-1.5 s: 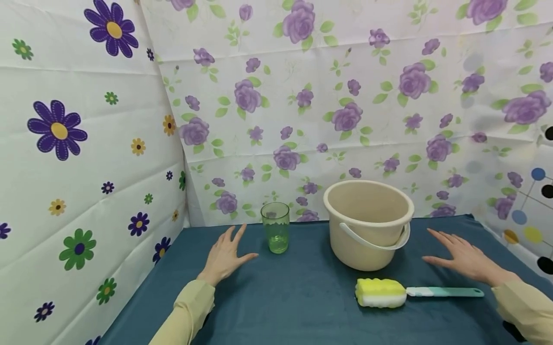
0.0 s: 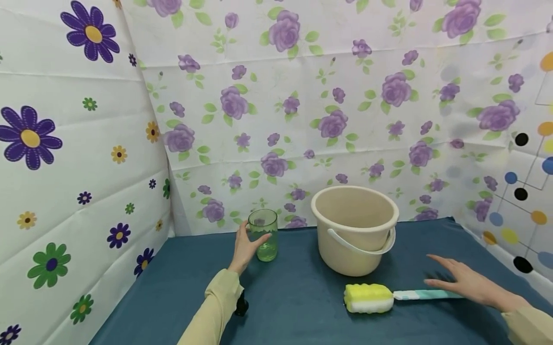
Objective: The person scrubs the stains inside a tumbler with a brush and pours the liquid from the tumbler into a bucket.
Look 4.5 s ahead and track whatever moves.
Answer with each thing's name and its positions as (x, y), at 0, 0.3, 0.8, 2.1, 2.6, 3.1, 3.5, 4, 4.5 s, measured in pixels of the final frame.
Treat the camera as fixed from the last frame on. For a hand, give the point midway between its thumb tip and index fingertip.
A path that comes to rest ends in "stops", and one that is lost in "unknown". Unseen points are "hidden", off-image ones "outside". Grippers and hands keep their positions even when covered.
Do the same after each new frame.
green transparent tumbler: (264, 235) (265, 236) (264, 235) (262, 239) (258, 244) (255, 248) (255, 254) (256, 265) (257, 281)
yellow sponge brush with teal handle: (406, 295) (406, 295) (408, 295) (406, 291) (402, 288) (402, 284) (400, 279) (392, 270) (385, 266)
left hand: (256, 224) (258, 224) (259, 224) (256, 227) (253, 232) (250, 238) (249, 241) (250, 250) (254, 262)
right hand: (420, 265) (421, 267) (421, 277) (432, 285) (435, 279) (434, 273) (435, 268) (426, 260) (419, 258)

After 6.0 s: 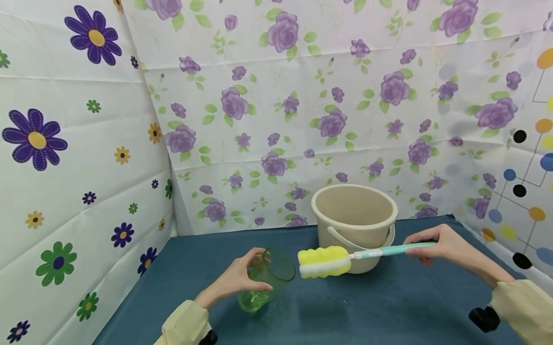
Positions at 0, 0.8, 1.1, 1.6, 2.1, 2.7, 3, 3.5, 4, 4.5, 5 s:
green transparent tumbler: (265, 280) (274, 287) (276, 289) (278, 287) stops
yellow sponge brush with teal handle: (366, 254) (352, 264) (344, 270) (332, 272) (333, 274) (330, 273) (330, 275) (328, 272) (326, 276) (321, 275) (317, 280)
left hand: (267, 264) (283, 275) (285, 276) (286, 276) (287, 277) (287, 278) (287, 277) stops
right hand: (400, 245) (385, 253) (376, 259) (363, 263) (363, 265) (361, 264) (361, 266) (359, 263) (356, 266) (351, 266) (345, 270)

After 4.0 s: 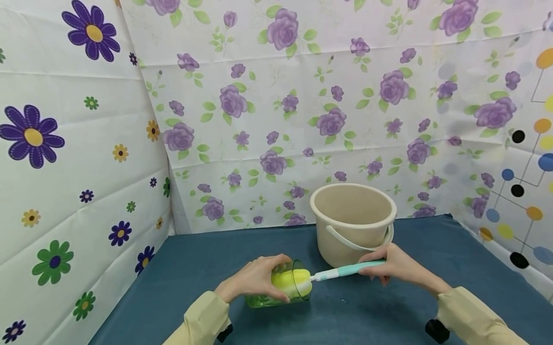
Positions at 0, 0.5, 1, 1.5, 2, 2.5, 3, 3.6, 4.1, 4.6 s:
right hand: (355, 265) (350, 265) (344, 269) (345, 267) (347, 265) (348, 267) (353, 264) (354, 262) (356, 262) (359, 259)

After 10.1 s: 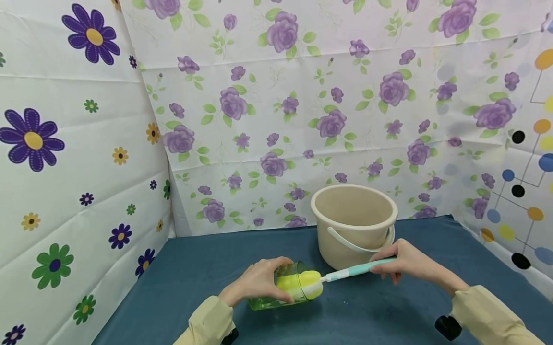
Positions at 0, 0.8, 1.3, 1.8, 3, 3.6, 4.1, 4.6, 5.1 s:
yellow sponge brush with teal handle: (336, 276) (329, 270) (324, 277) (320, 275) (322, 273) (325, 276) (325, 273) (331, 272) (330, 276)
right hand: (367, 264) (359, 260) (353, 267) (348, 264) (350, 263) (353, 266) (356, 263) (361, 261) (361, 264)

